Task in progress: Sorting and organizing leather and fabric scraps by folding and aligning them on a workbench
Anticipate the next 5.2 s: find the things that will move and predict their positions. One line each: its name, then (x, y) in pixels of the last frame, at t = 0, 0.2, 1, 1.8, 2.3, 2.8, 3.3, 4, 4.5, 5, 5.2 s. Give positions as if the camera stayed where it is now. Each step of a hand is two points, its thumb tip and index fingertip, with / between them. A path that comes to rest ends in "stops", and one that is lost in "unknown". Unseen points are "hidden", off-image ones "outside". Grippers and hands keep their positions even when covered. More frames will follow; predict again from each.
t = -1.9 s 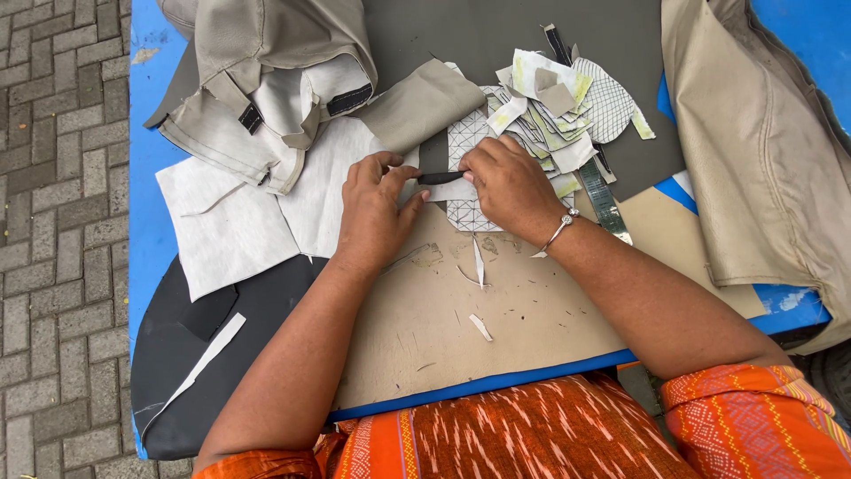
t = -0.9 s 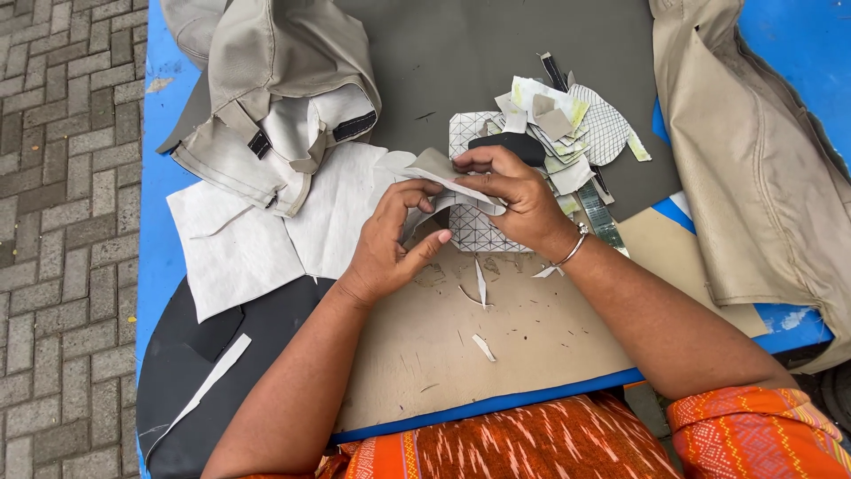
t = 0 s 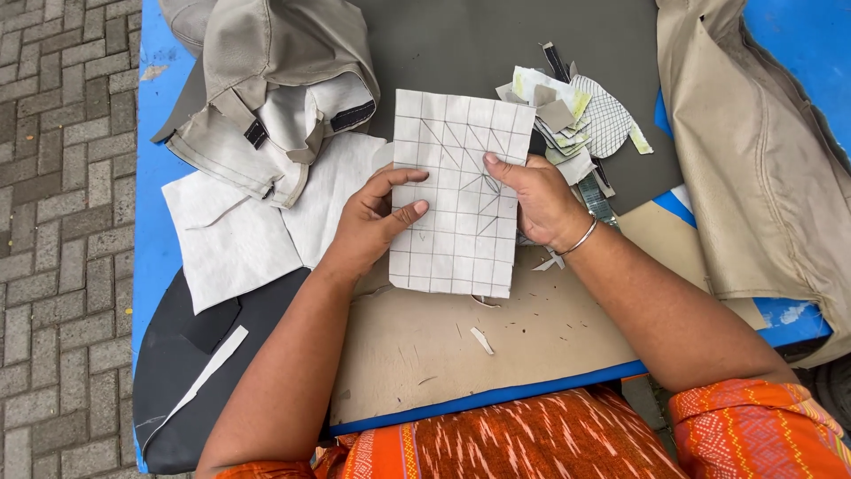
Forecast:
grid-marked leather panel with taupe reverse: (457, 193) (443, 176) (446, 201) (485, 180) (481, 175) (491, 216) stops
small plain white oval piece: (383, 158) (383, 158) (383, 158) (416, 188) (403, 204) stops
beige sewn cover with black fastener strips: (277, 88) (277, 88) (277, 88) (277, 88) (294, 91) (446, 103) (451, 74) (302, 65) (296, 81) stops
white-backed leather panel: (327, 197) (327, 197) (327, 197) (327, 197) (327, 197) (327, 197) (324, 183) (226, 164) (263, 158) (311, 145) (351, 160)
small brown leather rectangle: hidden hidden hidden hidden hidden (321, 135) (321, 135) (321, 135) (342, 144) (360, 153) (423, 134)
left hand: (427, 206)/(422, 175) (415, 197)/(404, 148) (410, 195)/(398, 160) (413, 204)/(397, 184) (375, 182)/(343, 148) (433, 222)/(439, 188) (361, 192)/(339, 165) (214, 166)/(221, 132) (263, 165)/(244, 132) (347, 168)/(316, 132) (361, 169)/(353, 157)
right hand: (487, 154)/(478, 151) (490, 152)/(480, 144) (471, 193)/(463, 180) (507, 150)/(523, 94) (474, 191)/(470, 160) (480, 181)/(481, 152) (507, 130)/(520, 135) (392, 120)/(381, 93) (351, 167)/(353, 142) (390, 140)/(395, 133) (464, 118)/(474, 121)

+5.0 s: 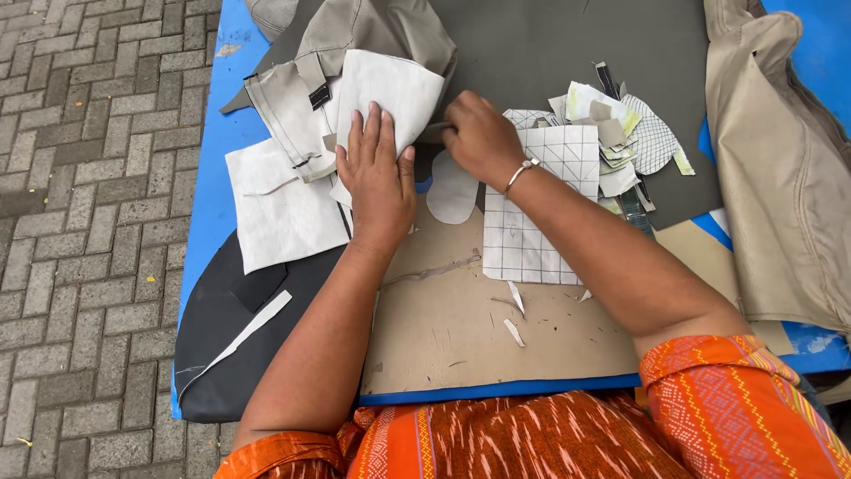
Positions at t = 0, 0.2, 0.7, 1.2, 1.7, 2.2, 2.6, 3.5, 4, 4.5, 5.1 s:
grid-marked leather panel with taupe reverse: (540, 204) (540, 204) (540, 204) (542, 241) (523, 261) (523, 261) (523, 261) (565, 210) (498, 214) (516, 268) (516, 268)
beige sewn cover with black fastener strips: (352, 60) (352, 60) (352, 60) (352, 60) (352, 60) (352, 60) (352, 60) (352, 60) (352, 60) (372, 64) (484, 56)
white-backed leather panel: (383, 122) (416, 142) (426, 164) (426, 164) (418, 179) (420, 178) (420, 177) (416, 174) (396, 197) (412, 254) (412, 254)
small brown leather rectangle: (433, 132) (503, 116) (505, 174) (487, 203) (435, 310) stops
stack of small pattern scraps: (601, 129) (601, 129) (601, 129) (601, 129) (571, 129) (571, 126) (639, 114) stops
white panel with dense triangle grid: (529, 118) (529, 118) (529, 118) (529, 118) (539, 150) (545, 187) (535, 155) (529, 151) stops
white crosshatched oval piece: (650, 136) (650, 136) (650, 136) (650, 136) (618, 129) (611, 114) (684, 103) stops
left hand: (410, 149)/(387, 112) (425, 151)/(415, 140) (357, 187)/(349, 135) (355, 147)/(320, 134) (468, 201)/(448, 157) (467, 202)/(447, 158) (466, 196)/(444, 154) (454, 201)/(448, 176) (416, 188)/(376, 170) (411, 161)/(378, 106) (471, 83)/(474, 82)
right hand: (446, 132)/(451, 126) (522, 117)/(530, 121) (522, 177)/(528, 178) (502, 196)/(507, 163) (519, 184)/(529, 141) (533, 166)/(528, 133) (505, 193)/(518, 141) (559, 168)/(551, 161) (490, 169)/(479, 134) (418, 126)/(436, 87) (492, 136)/(514, 71)

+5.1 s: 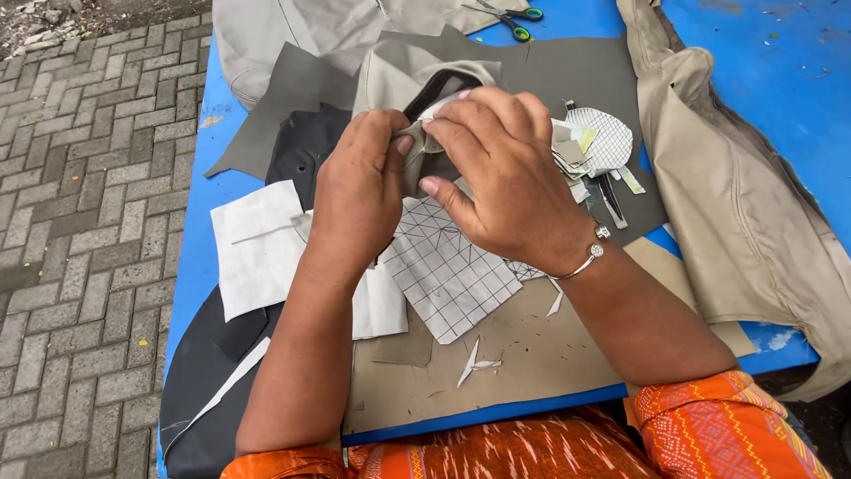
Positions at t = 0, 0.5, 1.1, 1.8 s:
beige sewn cover with black fastener strips: (423, 113) (474, 217) (456, 201) (466, 193)
left hand: (400, 140)/(403, 139) (467, 238)/(411, 124) (419, 153)/(414, 123) (412, 143)/(433, 138)
right hand: (420, 182)/(431, 128) (499, 153)/(503, 157) (456, 165)/(455, 129) (449, 134)/(449, 131)

